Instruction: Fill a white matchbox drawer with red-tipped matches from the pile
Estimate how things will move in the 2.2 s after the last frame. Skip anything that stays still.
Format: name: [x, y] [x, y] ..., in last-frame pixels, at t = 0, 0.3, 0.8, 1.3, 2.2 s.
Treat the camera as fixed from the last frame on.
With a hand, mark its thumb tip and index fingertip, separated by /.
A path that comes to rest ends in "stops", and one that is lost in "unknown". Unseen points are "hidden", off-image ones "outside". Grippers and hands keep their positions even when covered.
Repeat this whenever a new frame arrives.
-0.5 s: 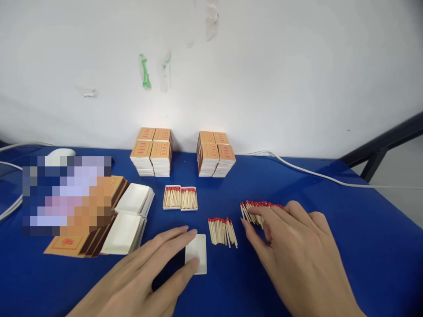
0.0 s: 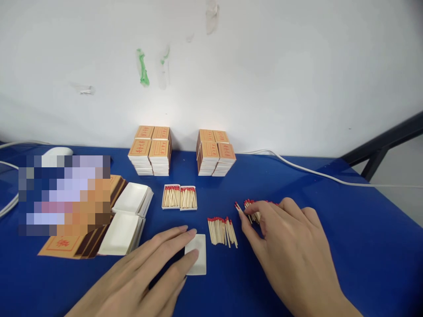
white matchbox drawer: [196, 254] [196, 254] [196, 254] [196, 254] [193, 266]
red-tipped match: [241, 212] [239, 226] [235, 231] [232, 230] hidden
left hand: [167, 276]/[196, 255] [167, 275]/[198, 261] [168, 273]/[195, 253] [170, 274]/[197, 255] [181, 289]/[204, 254]
right hand: [251, 212]/[252, 222] [252, 224]/[253, 235] [243, 226]/[245, 240] [240, 228]/[237, 235] [239, 236]/[242, 249]

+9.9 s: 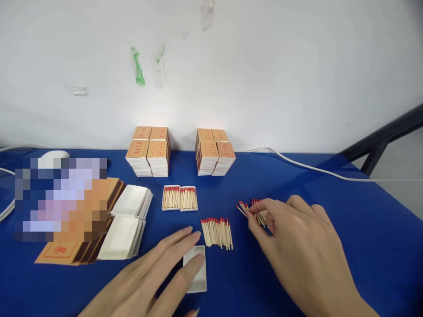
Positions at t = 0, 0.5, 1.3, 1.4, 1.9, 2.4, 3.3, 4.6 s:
red-tipped match: hidden hidden [232, 220] [232, 220] [232, 220] [232, 220] [235, 228] [234, 239]
red-tipped match: hidden hidden hidden hidden hidden hidden [241, 210] [237, 225]
right hand: [257, 210]/[256, 220] [250, 210]/[253, 220] [231, 230]/[240, 245] [231, 229]/[241, 246] [231, 228]/[240, 244] [230, 224]/[238, 243] [246, 229]/[248, 238] [246, 227]/[255, 242]

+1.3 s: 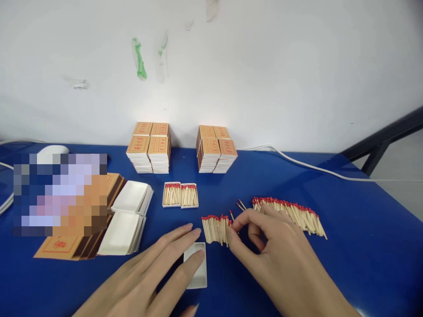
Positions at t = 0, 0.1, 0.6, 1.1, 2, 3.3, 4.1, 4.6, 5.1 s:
red-tipped match: [233, 217] [233, 218] [233, 218] [232, 217] [236, 225] [235, 236] [235, 236] hidden hidden
red-tipped match: hidden hidden hidden hidden [242, 208] [237, 222] [238, 232] hidden hidden
right hand: [232, 227]/[241, 242] [232, 226]/[241, 243] [231, 226]/[240, 241] [230, 221]/[238, 240] [246, 226]/[248, 235] [247, 225]/[255, 240] [246, 235]/[251, 252] [237, 226]/[242, 241] [261, 211]/[264, 224]

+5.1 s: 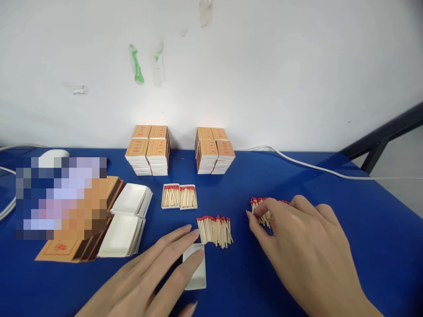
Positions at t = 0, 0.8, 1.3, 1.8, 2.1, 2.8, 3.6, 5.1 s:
red-tipped match: hidden [243, 209] [243, 209] [243, 209] [243, 209] [241, 213] [240, 213] [227, 229]
left hand: [181, 287]/[203, 251] [183, 290]/[203, 248] [190, 297]/[205, 248] [193, 297]/[207, 248] [191, 298]/[206, 251] [189, 297]/[204, 251] [203, 292]/[212, 246] [180, 293]/[205, 252]
right hand: [259, 212]/[262, 224] [248, 222]/[248, 230] [240, 227]/[241, 235] [246, 219]/[245, 223] [259, 210]/[259, 216] [254, 215]/[257, 228] [247, 209]/[255, 223] [226, 226]/[237, 244]

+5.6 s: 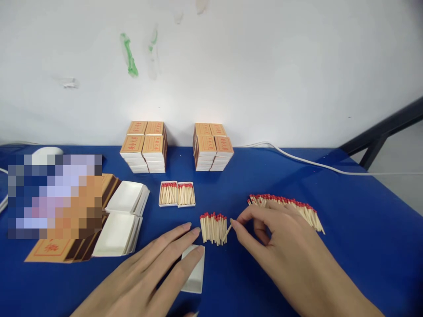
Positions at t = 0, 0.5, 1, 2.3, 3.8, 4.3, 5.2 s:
red-tipped match: hidden hidden [251, 205] [249, 203] [254, 209] [249, 211] [227, 223]
right hand: [235, 220]/[243, 233] [235, 222]/[232, 228] [259, 206]/[262, 216] [254, 206]/[256, 211] [259, 212]/[260, 213] [264, 209]/[262, 222] [229, 217]/[240, 238]

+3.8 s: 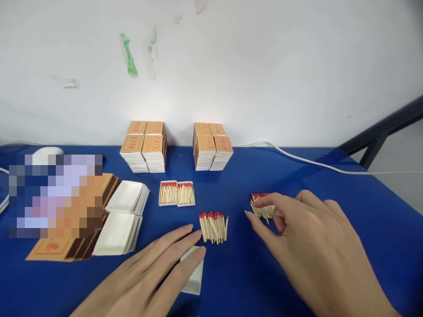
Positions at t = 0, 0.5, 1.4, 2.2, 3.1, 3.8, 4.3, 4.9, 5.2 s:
white matchbox drawer: [191, 270] [191, 270] [191, 270] [189, 279] [186, 287] [186, 288] [186, 288] [190, 289] [189, 291]
red-tipped match: [253, 208] [248, 210] [227, 223] hidden hidden hidden hidden hidden hidden
left hand: [182, 295]/[204, 250] [182, 294]/[205, 250] [186, 295]/[207, 249] [184, 305]/[202, 252] [184, 300]/[201, 260] [184, 305]/[201, 264] [189, 314]/[195, 260] outside/[188, 259] [170, 299]/[186, 274]
right hand: [257, 211]/[259, 212] [263, 208]/[261, 221] [228, 216]/[239, 237] [212, 226]/[226, 221] [216, 223]/[223, 223] [224, 218]/[233, 231] [209, 226]/[214, 228] [218, 229]/[219, 241] [226, 234]/[229, 243]

